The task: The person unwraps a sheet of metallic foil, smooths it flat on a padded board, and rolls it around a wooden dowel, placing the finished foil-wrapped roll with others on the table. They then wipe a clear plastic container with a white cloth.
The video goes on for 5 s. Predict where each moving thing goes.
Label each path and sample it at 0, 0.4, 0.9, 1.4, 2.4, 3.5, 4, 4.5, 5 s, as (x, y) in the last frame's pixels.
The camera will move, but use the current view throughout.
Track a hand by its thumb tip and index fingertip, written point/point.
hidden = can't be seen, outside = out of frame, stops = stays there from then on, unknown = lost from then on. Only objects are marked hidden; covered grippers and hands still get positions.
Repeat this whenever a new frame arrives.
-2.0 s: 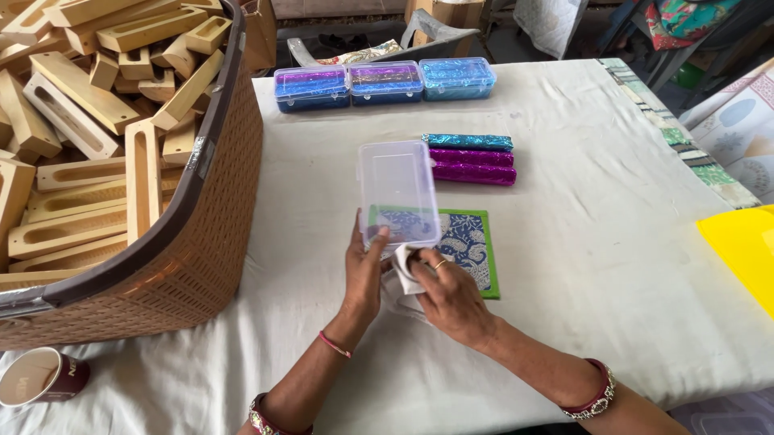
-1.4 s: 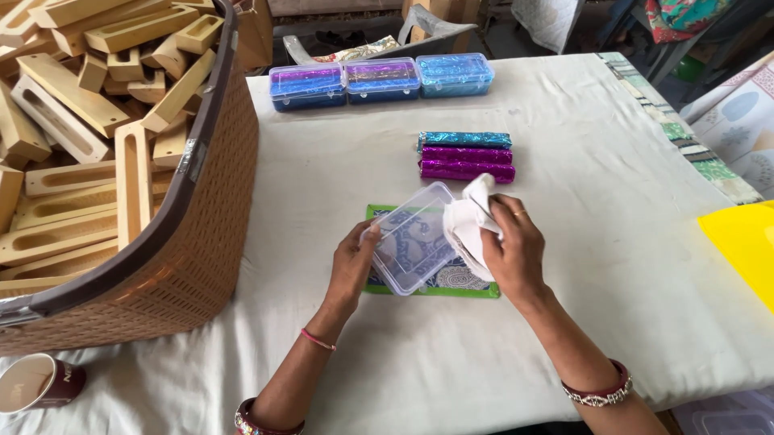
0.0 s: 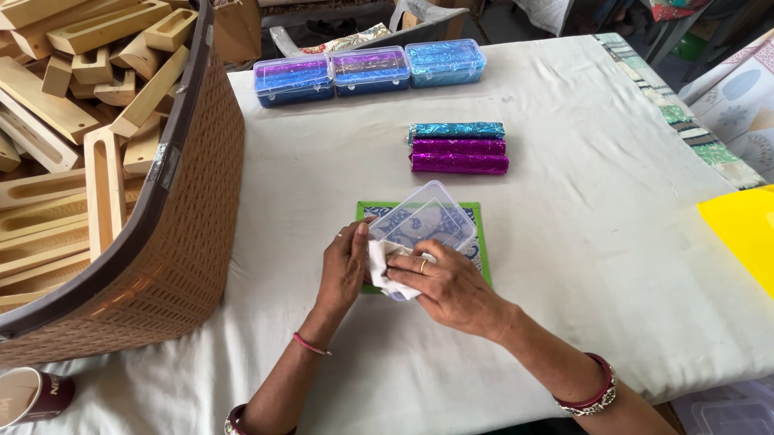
clear plastic hinged container: (418, 236) (413, 239) (415, 237) (415, 237) (383, 235) (397, 241) (396, 241) (381, 243) (380, 244)
white cloth: (392, 266) (510, 224) (540, 226) (540, 226) (526, 227) (362, 221) (352, 233) (400, 223) (401, 217)
left hand: (363, 224)/(374, 220) (370, 230)/(362, 217) (419, 301)/(399, 222) (420, 291)/(396, 223) (316, 209)/(345, 214) (325, 216)/(365, 209) (320, 218)/(360, 205) (310, 215)/(349, 203) (326, 220)/(356, 206)
right hand: (418, 286)/(392, 271) (515, 229)/(493, 215) (453, 257)/(454, 200) (447, 257)/(452, 201) (518, 249)/(514, 201) (378, 229)/(358, 209) (369, 256)/(343, 234) (410, 225)/(392, 218) (406, 224)/(397, 200)

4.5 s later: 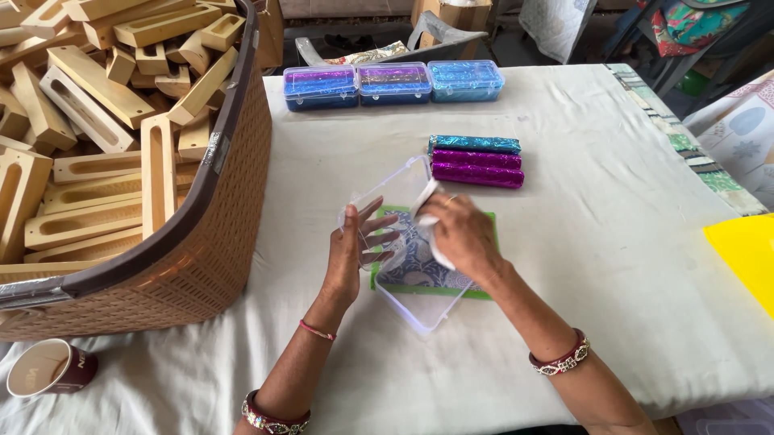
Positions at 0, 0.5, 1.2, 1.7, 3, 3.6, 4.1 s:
clear plastic hinged container: (411, 242) (410, 243) (380, 222) (389, 219) (405, 219) (420, 224) (406, 217)
white cloth: (429, 224) (430, 218) (426, 229) (405, 257) (398, 304) (412, 257) (403, 309)
left hand: (349, 209)/(381, 202) (362, 215)/(387, 206) (349, 207)/(353, 199) (358, 218)/(378, 213) (374, 233)/(391, 224) (403, 243)/(409, 219) (378, 233)/(396, 219)
right hand: (437, 227)/(420, 219) (433, 226)/(426, 203) (430, 229)/(421, 217) (404, 252)/(388, 232) (397, 284)/(368, 271) (431, 242)/(419, 232) (397, 294)/(386, 290)

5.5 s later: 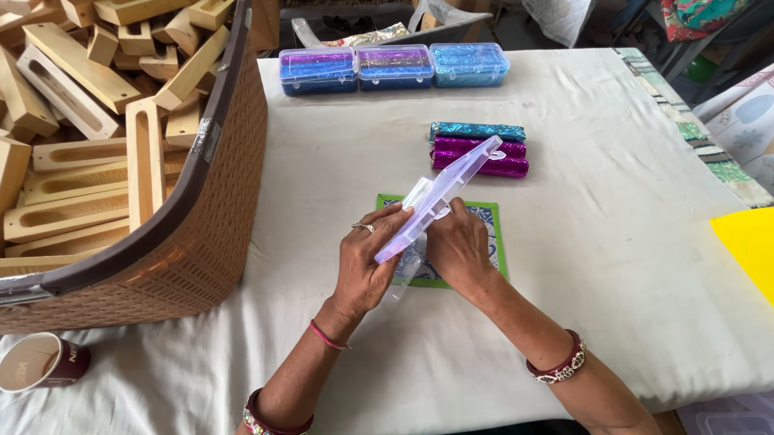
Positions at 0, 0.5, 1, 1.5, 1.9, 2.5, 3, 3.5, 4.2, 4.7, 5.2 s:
clear plastic hinged container: (426, 214) (430, 213) (389, 202) (405, 201) (401, 201) (397, 200) (409, 205) (390, 196) (396, 196) (399, 196) (420, 213)
white cloth: (417, 248) (414, 237) (411, 226) (421, 228) (420, 241) (409, 273) (422, 241) (424, 242) (393, 268) (424, 214) (425, 256)
left hand: (408, 237)/(413, 208) (411, 241)/(415, 209) (354, 215)/(383, 201) (372, 221)/(395, 208) (369, 222)/(394, 206) (368, 216)/(383, 209) (375, 221)/(372, 245) (354, 209)/(379, 202) (367, 211)/(379, 216) (376, 213)/(380, 235) (390, 218)/(387, 209)
right hand: (435, 227)/(427, 220) (419, 268)/(412, 259) (415, 230)/(409, 200) (426, 228)/(419, 194) (423, 227)/(420, 207) (416, 267)/(396, 259) (436, 244)/(422, 233) (417, 232)/(405, 216) (394, 261)/(375, 240) (425, 232)/(408, 212) (433, 243)/(425, 229)

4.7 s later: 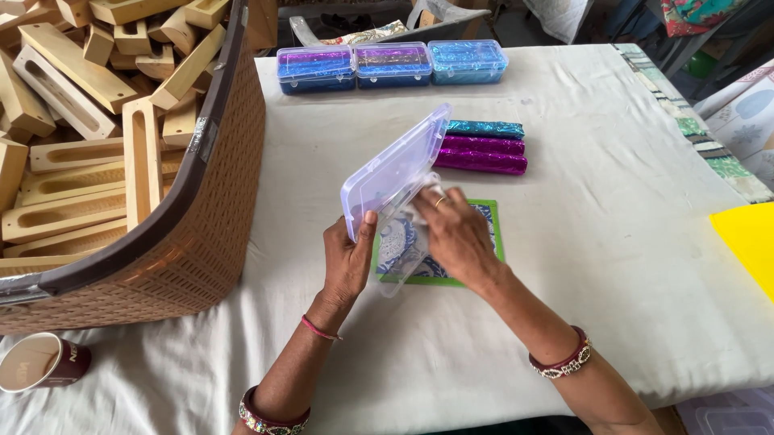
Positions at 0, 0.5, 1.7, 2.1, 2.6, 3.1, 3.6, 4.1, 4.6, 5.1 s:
clear plastic hinged container: (395, 196) (417, 213) (340, 202) (334, 203) (361, 208) (373, 199) (386, 203) (390, 205) (410, 243) (409, 256)
white cloth: (421, 214) (423, 256) (412, 219) (395, 246) (411, 212) (389, 249) (437, 205) (448, 198) (502, 177) (428, 216)
left hand: (373, 213)/(377, 235) (387, 218)/(384, 209) (302, 208)/(324, 202) (300, 214)/(318, 204) (345, 224)/(342, 211) (343, 225)/(360, 216) (355, 230)/(379, 226) (360, 228)/(382, 227) (376, 230)/(378, 203) (375, 238)/(362, 202)
right hand: (423, 232)/(405, 212) (430, 243)/(422, 229) (420, 219)/(414, 187) (404, 248)/(394, 218) (415, 239)/(396, 217) (390, 268)/(373, 274) (447, 207)/(434, 192) (455, 201)/(446, 179) (516, 172)/(518, 146) (438, 222)/(422, 210)

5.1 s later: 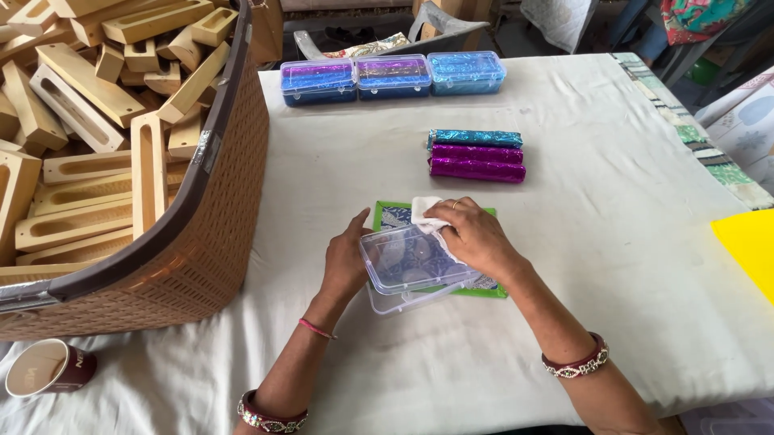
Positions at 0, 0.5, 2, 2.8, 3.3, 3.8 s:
clear plastic hinged container: (415, 262) (418, 271) (386, 244) (403, 243) (406, 224) (430, 218)
white cloth: (434, 222) (390, 255) (471, 255) (473, 238) (478, 217) (394, 245)
left hand: (381, 244)/(369, 208) (379, 249)/(363, 204) (356, 215)/(350, 209) (374, 257)/(349, 179) (393, 242)/(341, 174) (414, 263)/(376, 184)
right hand: (444, 228)/(428, 217) (408, 275)/(374, 264) (470, 247)/(447, 242) (445, 224)/(438, 207) (464, 201)/(460, 189) (410, 259)/(383, 254)

